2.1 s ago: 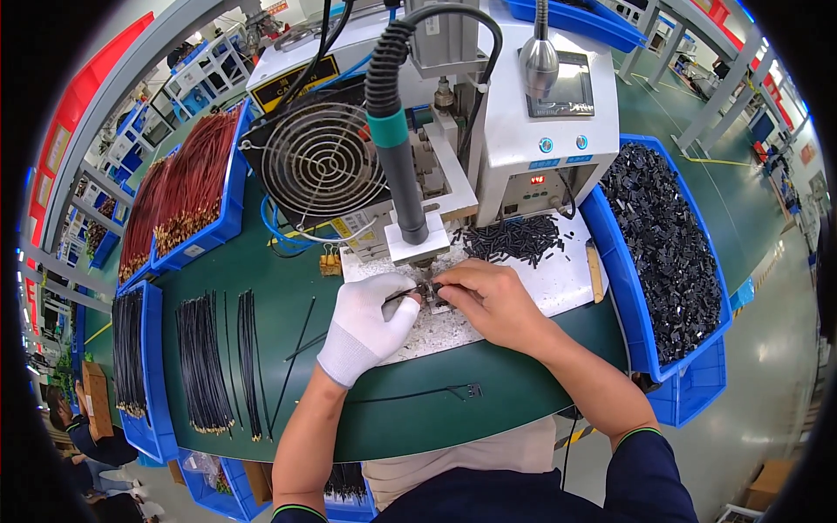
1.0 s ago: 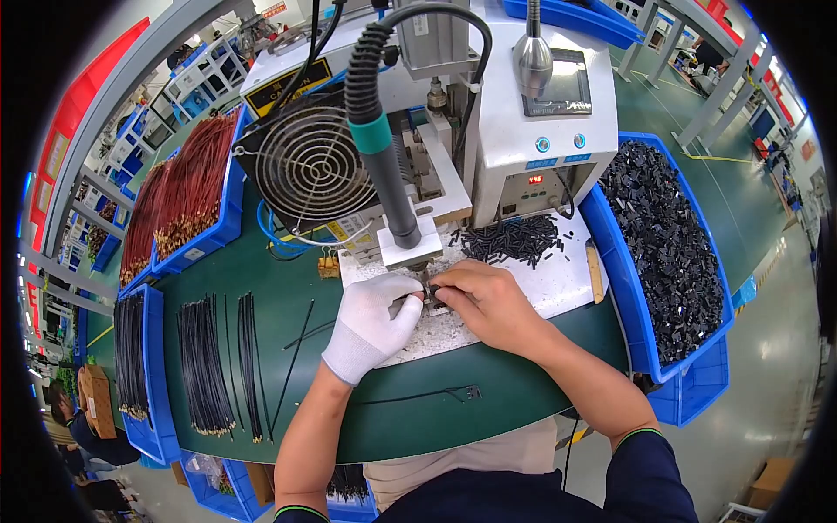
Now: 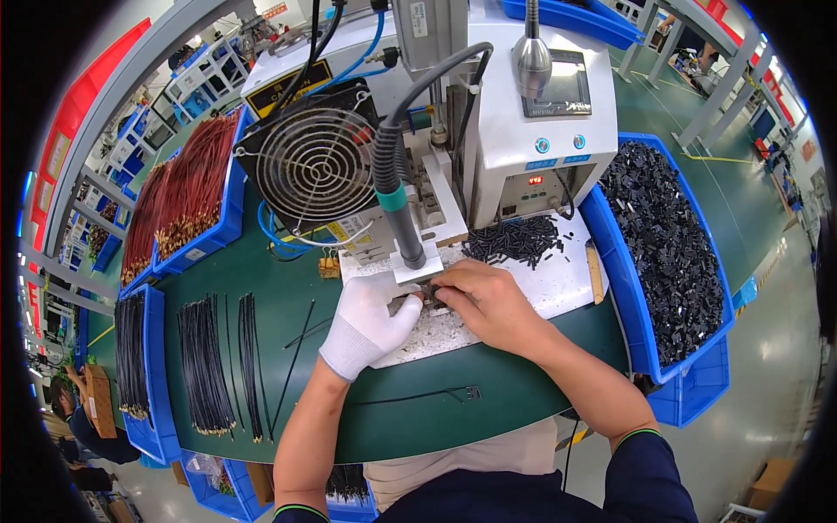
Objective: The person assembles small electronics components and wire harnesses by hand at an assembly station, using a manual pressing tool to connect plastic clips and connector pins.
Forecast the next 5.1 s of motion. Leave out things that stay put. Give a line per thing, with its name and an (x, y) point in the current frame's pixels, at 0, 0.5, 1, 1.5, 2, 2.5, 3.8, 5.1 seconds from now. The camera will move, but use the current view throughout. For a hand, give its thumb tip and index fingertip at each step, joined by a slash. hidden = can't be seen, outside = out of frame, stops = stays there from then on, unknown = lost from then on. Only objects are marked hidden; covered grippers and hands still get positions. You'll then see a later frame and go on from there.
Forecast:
black wire with brass terminal: (351, 318) (348, 318) (348, 315) (348, 314) (358, 350) (380, 385) (384, 391) (384, 391)
small black connector: (430, 291) (429, 292) (426, 292) (427, 293) (448, 340) (468, 381) (475, 384) (475, 384)
black wire with brass terminal: (290, 366) (290, 366) (290, 366) (290, 366) (290, 366) (290, 366) (290, 349) (350, 384)
left hand: (415, 299)/(416, 287) (411, 299)/(410, 293) (409, 299)/(409, 296) (406, 301)/(408, 295) (389, 354)/(389, 346) (406, 389)/(406, 384) (302, 322)/(301, 318) (404, 375)/(404, 361)

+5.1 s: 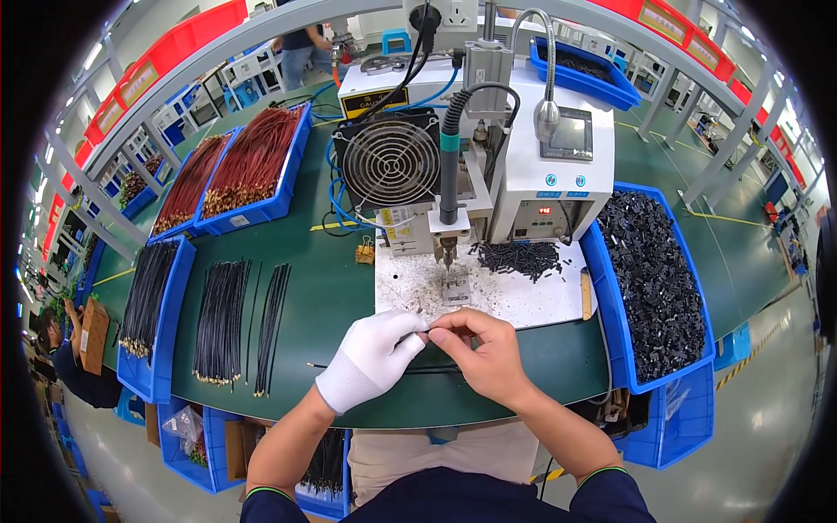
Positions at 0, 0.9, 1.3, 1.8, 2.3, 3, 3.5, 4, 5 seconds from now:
black wire with brass terminal: (370, 343) (384, 318) (379, 318) (384, 320) (383, 320) (397, 321) (392, 323) (383, 319) (384, 279)
short black sleeve tube: hidden (542, 269) (532, 270) (464, 322) (455, 325) hidden hidden hidden hidden
small black connector: hidden hidden hidden hidden hidden hidden (627, 303) (613, 306) (454, 282)
left hand: (418, 341)/(420, 330) (424, 318)/(426, 312) (428, 318)/(428, 313) (435, 330)/(436, 326) (435, 331)/(437, 328) (440, 331)/(445, 321) (435, 328)/(437, 317) (435, 325)/(437, 316) (427, 285)/(428, 282)
right hand: (431, 335)/(429, 329) (537, 276)/(540, 270) (528, 276)/(533, 276) (466, 330)/(467, 313) (465, 331)/(465, 313) (477, 332)/(479, 311) (629, 314)/(626, 307) (619, 303)/(619, 299) (458, 288)/(456, 276)

